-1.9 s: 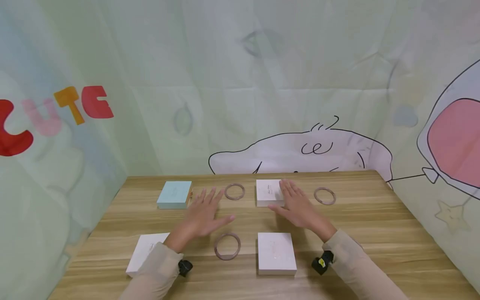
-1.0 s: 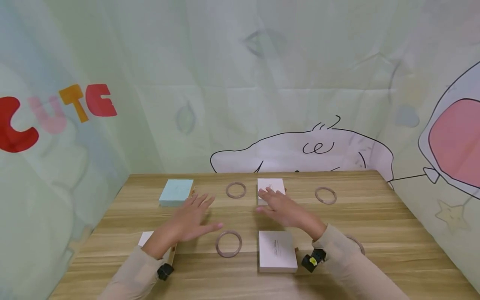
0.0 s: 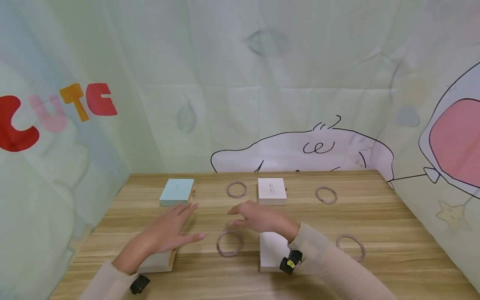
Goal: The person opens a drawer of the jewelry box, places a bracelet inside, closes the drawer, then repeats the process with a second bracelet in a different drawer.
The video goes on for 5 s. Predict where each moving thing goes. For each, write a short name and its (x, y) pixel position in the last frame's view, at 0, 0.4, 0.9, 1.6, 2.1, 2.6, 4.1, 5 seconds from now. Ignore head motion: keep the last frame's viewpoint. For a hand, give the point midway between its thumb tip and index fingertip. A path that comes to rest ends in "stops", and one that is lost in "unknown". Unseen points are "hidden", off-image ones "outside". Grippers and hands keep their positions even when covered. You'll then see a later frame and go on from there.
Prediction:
white jewelry box with sliding drawer: (157, 261) (157, 261) (157, 261) (157, 261) (157, 261) (157, 261) (162, 246) (161, 248)
left hand: (193, 216) (188, 224) (179, 232) (167, 249) stops
right hand: (220, 218) (211, 226) (200, 233) (183, 243) (179, 245) (177, 245) (167, 249) (167, 249)

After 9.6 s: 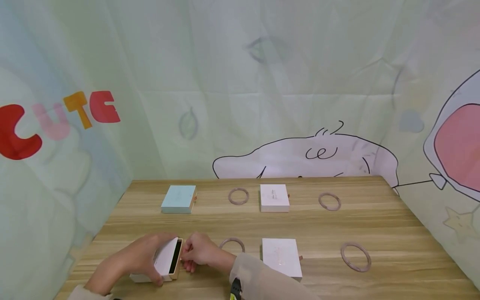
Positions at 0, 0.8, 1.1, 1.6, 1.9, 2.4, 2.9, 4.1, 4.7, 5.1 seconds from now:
right hand: (175, 258) (177, 258) (177, 258) (179, 258) (180, 258) (182, 258) (183, 258) (186, 258) stops

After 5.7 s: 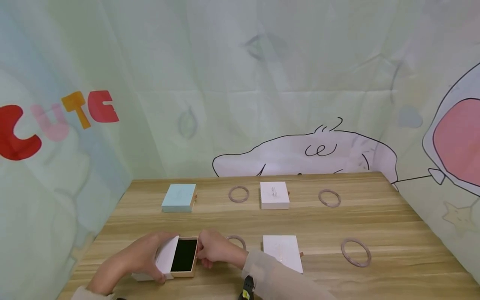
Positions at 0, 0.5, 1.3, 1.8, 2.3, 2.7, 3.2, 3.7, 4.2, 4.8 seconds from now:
right hand: (192, 256) (195, 255) (197, 254) (198, 255) (199, 254) (199, 255) (199, 252) (202, 249) (210, 251) (216, 254)

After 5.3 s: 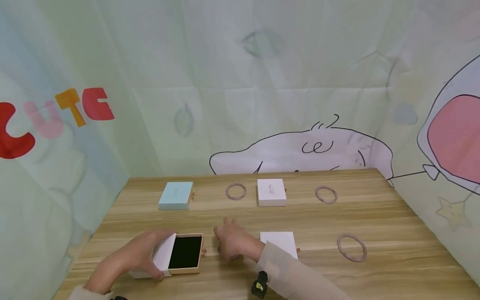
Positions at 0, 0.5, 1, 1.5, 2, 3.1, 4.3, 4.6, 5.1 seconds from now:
mauve bangle bracelet: (229, 247) (228, 247) (225, 243) (220, 240) (214, 240) (195, 245) (186, 250) stops
right hand: (215, 250) (217, 246) (213, 241) (208, 240) (200, 240) (184, 248) (174, 252) stops

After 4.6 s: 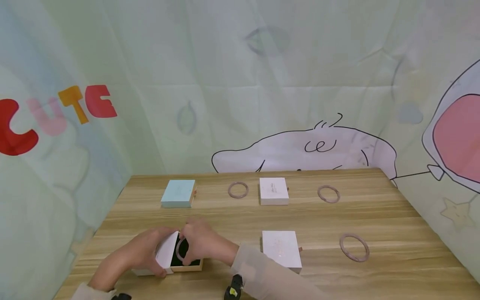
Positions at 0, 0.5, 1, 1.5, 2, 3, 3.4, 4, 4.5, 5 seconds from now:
right hand: (175, 251) (173, 252) (174, 254) (173, 252) (172, 252) (169, 253) (170, 254) (170, 254) (169, 250) (179, 240)

